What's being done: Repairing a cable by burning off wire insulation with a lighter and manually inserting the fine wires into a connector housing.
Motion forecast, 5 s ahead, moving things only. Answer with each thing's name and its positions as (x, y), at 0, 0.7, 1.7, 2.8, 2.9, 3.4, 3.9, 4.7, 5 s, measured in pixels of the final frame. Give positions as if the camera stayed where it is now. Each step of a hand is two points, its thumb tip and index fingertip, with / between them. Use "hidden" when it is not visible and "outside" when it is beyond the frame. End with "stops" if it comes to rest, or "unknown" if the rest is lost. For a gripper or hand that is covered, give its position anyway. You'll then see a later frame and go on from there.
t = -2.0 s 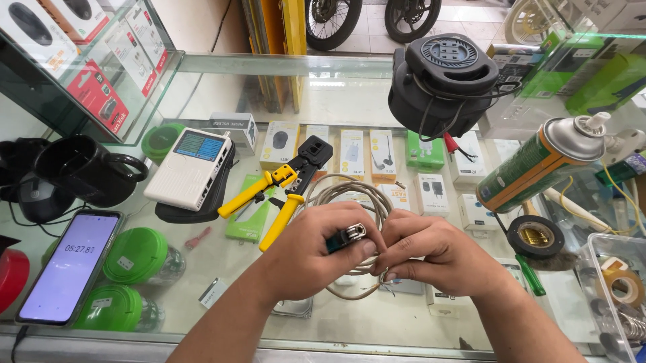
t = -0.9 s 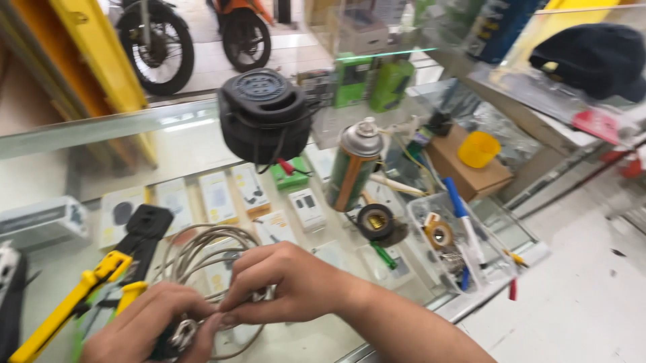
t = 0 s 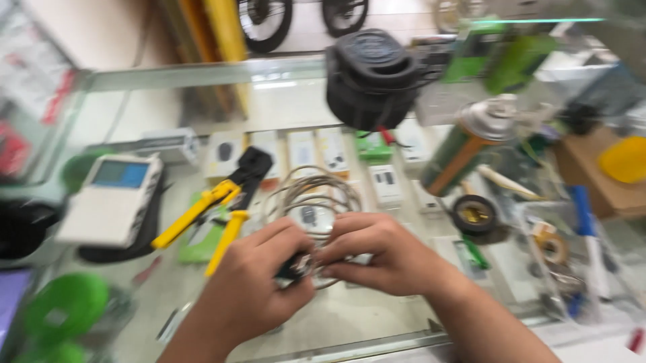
teal lighter with metal top: (296, 266) (301, 273) (323, 260) (290, 273) (292, 277) (307, 282) (306, 294) (283, 270) (284, 277)
coiled grey network cable: (313, 207) (307, 216) (337, 218) (305, 231) (305, 230) (301, 233) (298, 234) (297, 255) (304, 262)
left hand: (307, 272)/(312, 258) (319, 266)/(317, 258) (361, 276)/(354, 266) (329, 278)/(333, 274) (333, 287)/(333, 280) (334, 288)/(332, 285) (341, 310)/(335, 301) (322, 271)/(319, 281) (325, 278)/(324, 284)
right hand: (325, 271)/(318, 263) (325, 267)/(328, 268) (354, 277)/(355, 275) (332, 274)/(324, 276) (332, 280)/(323, 280) (335, 295)/(331, 295) (332, 300)/(332, 302) (333, 270)/(328, 268) (338, 284)/(328, 287)

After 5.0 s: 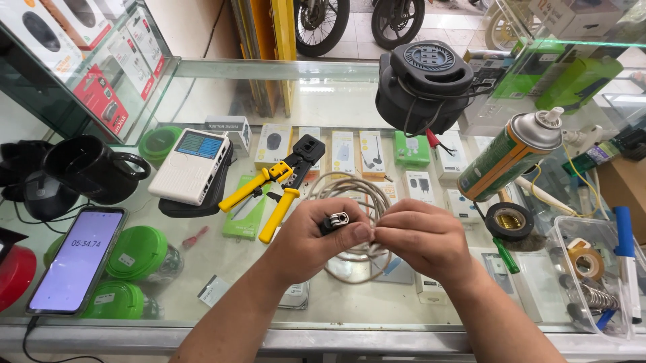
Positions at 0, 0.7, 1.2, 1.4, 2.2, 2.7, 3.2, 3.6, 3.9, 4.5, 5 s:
teal lighter with metal top: (334, 222) (339, 252) (339, 253) (337, 251) (351, 277) (346, 269) (338, 225) (359, 258) (357, 256) (359, 256) (348, 235)
coiled grey network cable: (351, 214) (375, 293) (372, 296) (371, 298) (369, 301) (371, 302) (373, 286) stops
left hand: (368, 226)/(366, 233) (378, 249)/(389, 234) (382, 255)/(385, 242) (380, 256)/(385, 246) (374, 251)/(388, 258) (380, 277)/(377, 285) (357, 229)/(360, 221) (364, 243)/(345, 270) (356, 238)/(359, 262) (357, 236)/(366, 261) (342, 216)/(363, 242)
right hand: (376, 237)/(368, 237) (403, 251)/(387, 255) (399, 257)/(381, 254) (402, 261)/(384, 261) (401, 265)/(381, 269) (397, 277)/(383, 280) (408, 248)/(392, 251) (394, 251)/(385, 251) stops

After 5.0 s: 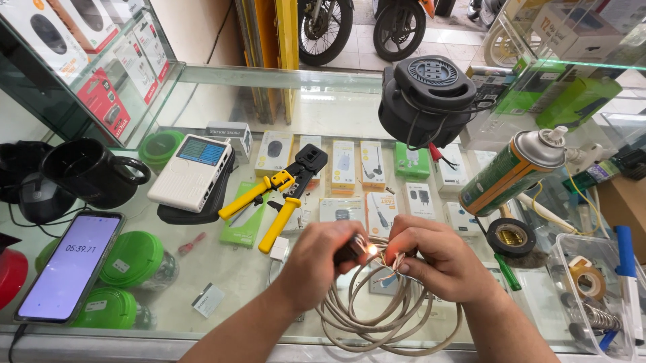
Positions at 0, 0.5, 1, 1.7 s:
teal lighter with metal top: (352, 248) (339, 245) (350, 258) (334, 237)
coiled grey network cable: (382, 299) (391, 278) (393, 282) (388, 276)
left hand: (346, 229)/(367, 256) (363, 258)/(372, 257) (368, 266)/(373, 265) (360, 233)/(358, 238)

